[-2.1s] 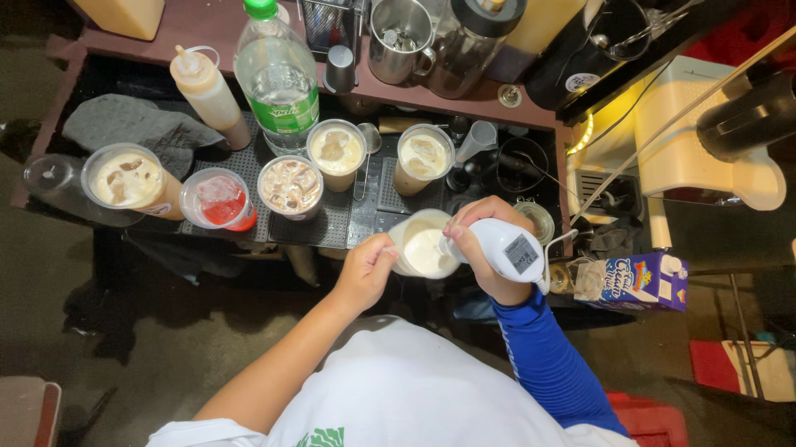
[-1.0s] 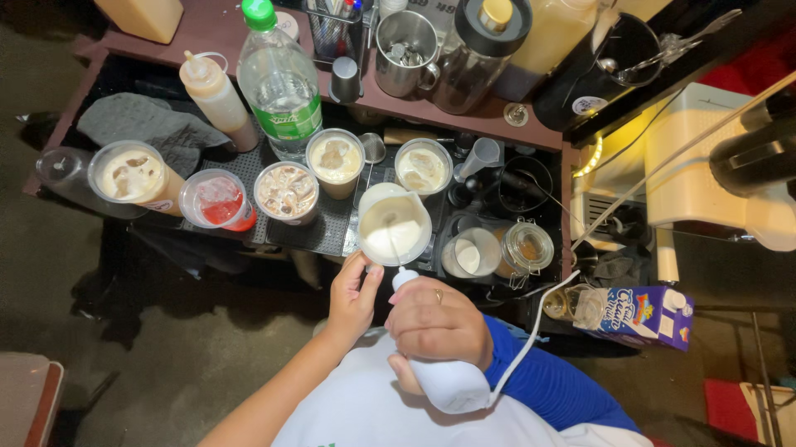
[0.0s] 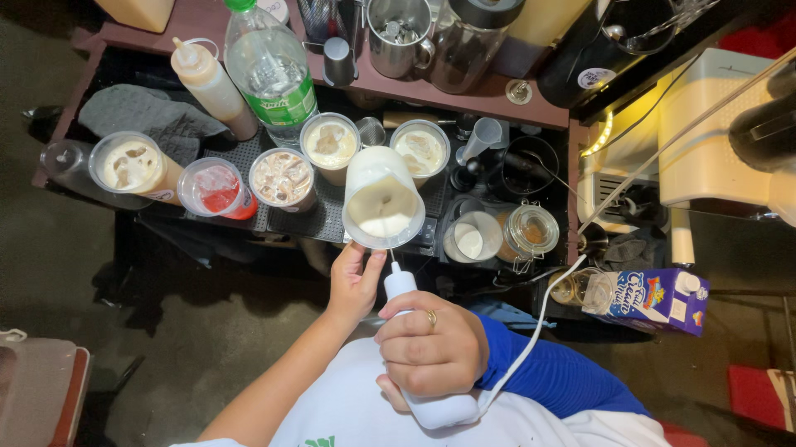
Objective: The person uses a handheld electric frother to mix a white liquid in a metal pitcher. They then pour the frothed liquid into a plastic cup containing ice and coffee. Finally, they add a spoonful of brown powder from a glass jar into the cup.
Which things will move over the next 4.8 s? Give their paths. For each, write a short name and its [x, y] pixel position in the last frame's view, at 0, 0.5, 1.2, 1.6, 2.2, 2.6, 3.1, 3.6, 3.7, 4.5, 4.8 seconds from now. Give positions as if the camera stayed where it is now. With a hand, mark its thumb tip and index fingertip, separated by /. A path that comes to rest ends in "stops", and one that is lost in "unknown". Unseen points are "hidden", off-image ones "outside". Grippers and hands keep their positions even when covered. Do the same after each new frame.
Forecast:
white handheld electric frother: [424, 368] [425, 372] [428, 372] [433, 356] [433, 361] [434, 361] [436, 364] [440, 350] [444, 344] [440, 364] [440, 365]
left hand: [382, 251]/[385, 231] [382, 252]/[385, 230] [384, 253]/[386, 233] [389, 259]/[394, 245] [387, 251]/[388, 231] [383, 245]/[384, 225] [384, 248]/[387, 233] [393, 265]/[400, 252] [396, 265]/[401, 253] [390, 249]/[389, 231] [388, 248]/[389, 234]
right hand: [376, 373]/[393, 369] [376, 379]/[395, 377] [380, 378]/[396, 376] [383, 361]/[399, 361] [383, 365]/[400, 363] [386, 370]/[402, 366] [388, 373]/[404, 369] [392, 357]/[407, 354] [395, 346]/[412, 346] [389, 371]/[406, 370] [390, 374]/[408, 370]

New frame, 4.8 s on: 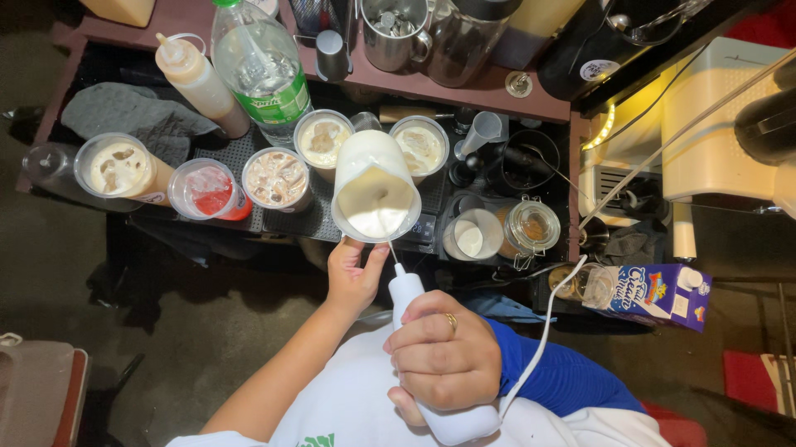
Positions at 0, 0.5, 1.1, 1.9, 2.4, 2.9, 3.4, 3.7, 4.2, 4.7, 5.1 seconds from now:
white handheld electric frother: [440, 372] [450, 350] [440, 362] [450, 357] [491, 302] [479, 246] [470, 237] [470, 232] [465, 173] [440, 186] [448, 194]
small translucent plastic pitcher: [374, 190] [382, 196] [388, 198] [382, 194] [392, 204] [372, 222] [373, 238] [379, 243] [374, 245] [369, 245] [366, 243]
left hand: [385, 245]/[385, 230] [390, 252]/[390, 235] [391, 253]/[394, 236] [389, 247]/[389, 230] [388, 253]/[390, 235] [354, 261]/[355, 265] [347, 264]/[345, 272] [352, 268]/[349, 274] [342, 262]/[342, 265] [338, 261]/[333, 269] [333, 260]/[329, 270]
right hand: [388, 382]/[407, 379] [397, 355]/[418, 355] [387, 372]/[404, 370] [400, 365]/[416, 363] [445, 302]/[458, 286] [417, 238]/[426, 231] [408, 238]/[417, 233] [407, 230]/[415, 225] [417, 175]/[421, 170] [387, 191]/[395, 190] [393, 200]/[403, 195]

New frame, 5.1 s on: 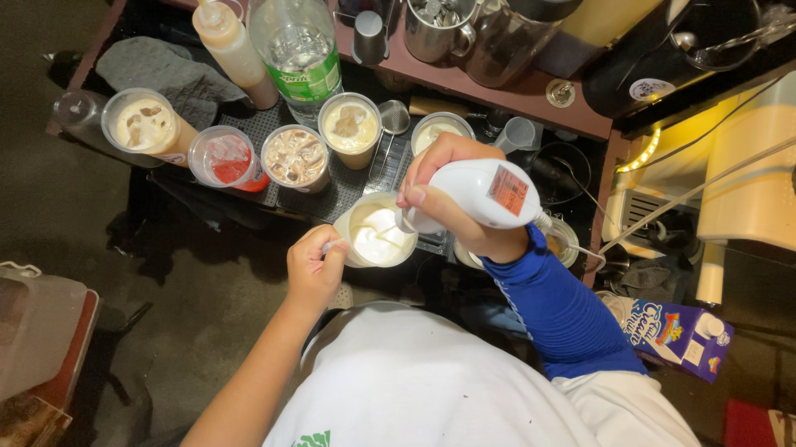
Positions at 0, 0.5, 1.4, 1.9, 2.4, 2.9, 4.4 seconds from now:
white handheld electric frother: [473, 196] [442, 227] [432, 236] [453, 224] [449, 243] [470, 248] [487, 261]
right hand: [414, 193]/[425, 189] [380, 236]/[389, 224] [367, 247]/[377, 233] [382, 228]/[396, 219] [373, 250]/[385, 239] [392, 255]/[404, 246] [412, 257]/[420, 248]

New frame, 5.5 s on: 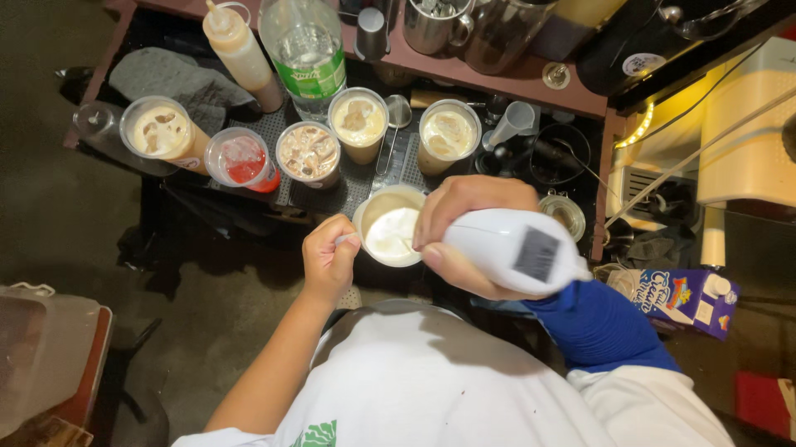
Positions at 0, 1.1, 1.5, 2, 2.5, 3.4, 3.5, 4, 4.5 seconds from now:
white handheld electric frother: [502, 248] [492, 223] [470, 225] [484, 220] [473, 229] [527, 228] [502, 219] [485, 236] [517, 229]
small translucent plastic pitcher: [392, 226] [394, 224] [396, 217] [402, 216] [391, 210] [406, 211] [405, 212] [394, 210] [406, 214]
left hand: [356, 238]/[350, 248] [359, 230]/[352, 240] [363, 226]/[357, 234] [366, 222]/[360, 231] stops
right hand: [427, 252]/[436, 247] [416, 224]/[426, 216] [406, 232]/[416, 223] [420, 214]/[428, 208] [407, 226]/[415, 216] [451, 216]/[461, 209] [431, 214]/[444, 206] [413, 235]/[422, 224] [440, 219]/[452, 214]

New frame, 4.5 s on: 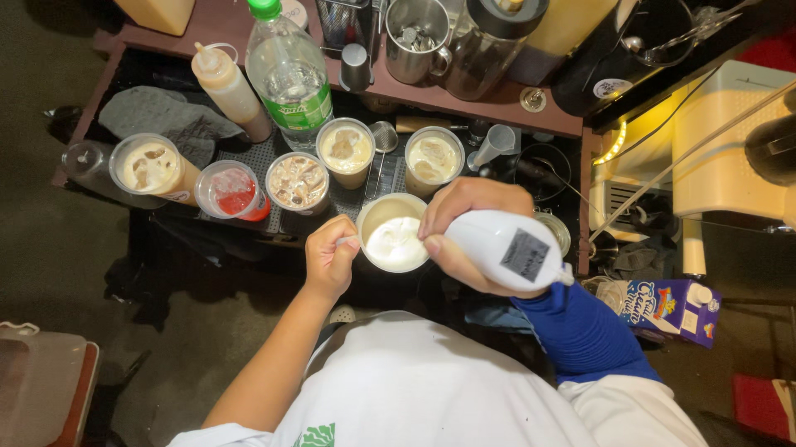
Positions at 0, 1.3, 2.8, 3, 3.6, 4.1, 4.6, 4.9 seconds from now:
white handheld electric frother: [496, 248] [505, 259] [462, 242] [508, 250] [476, 254] [451, 256] [492, 260] [491, 242]
right hand: [424, 242]/[435, 236] [427, 268]/[437, 255] [395, 248]/[407, 238] [433, 245]/[443, 239] [413, 250]/[422, 242] [388, 264]/[394, 249] [413, 264]/[424, 255] [417, 242]/[427, 233]

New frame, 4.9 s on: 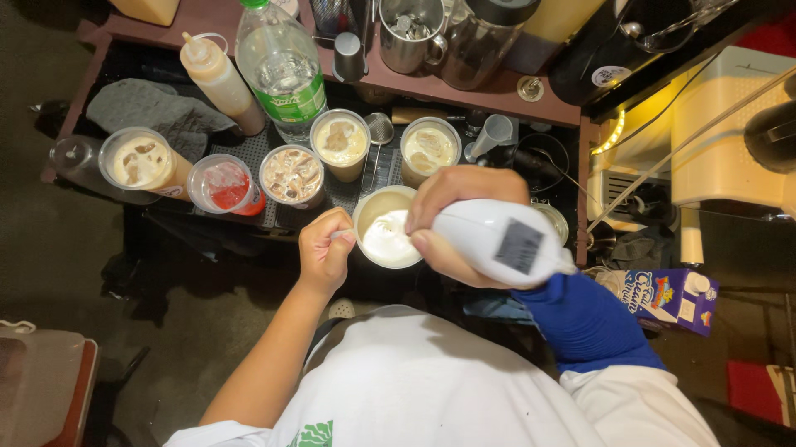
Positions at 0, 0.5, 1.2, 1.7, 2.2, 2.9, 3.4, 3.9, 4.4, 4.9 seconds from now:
white handheld electric frother: [491, 240] [468, 232] [479, 258] [486, 235] [473, 259] [457, 212] [445, 174] [555, 224] [787, 281] [680, 265]
small translucent plastic pitcher: [389, 227] [383, 232] [381, 224] [389, 226] [383, 223] [374, 225] [348, 221] [361, 219] [346, 217] [346, 217]
left hand: [351, 236]/[346, 244] [356, 238]/[349, 246] [350, 235]/[345, 243] [351, 234]/[346, 242] [349, 233]/[346, 241] [338, 234]/[335, 245] [325, 249]/[331, 259] [339, 242]/[336, 238] [387, 276]/[381, 267] [152, 100]/[130, 92]
right hand: [416, 240]/[426, 231] [395, 238]/[407, 223] [400, 265]/[413, 250] [414, 235]/[424, 226] [403, 266]/[413, 258] [385, 219]/[395, 208] [394, 164]/[402, 151] [591, 207]/[567, 193] outside [732, 281]/[704, 258]

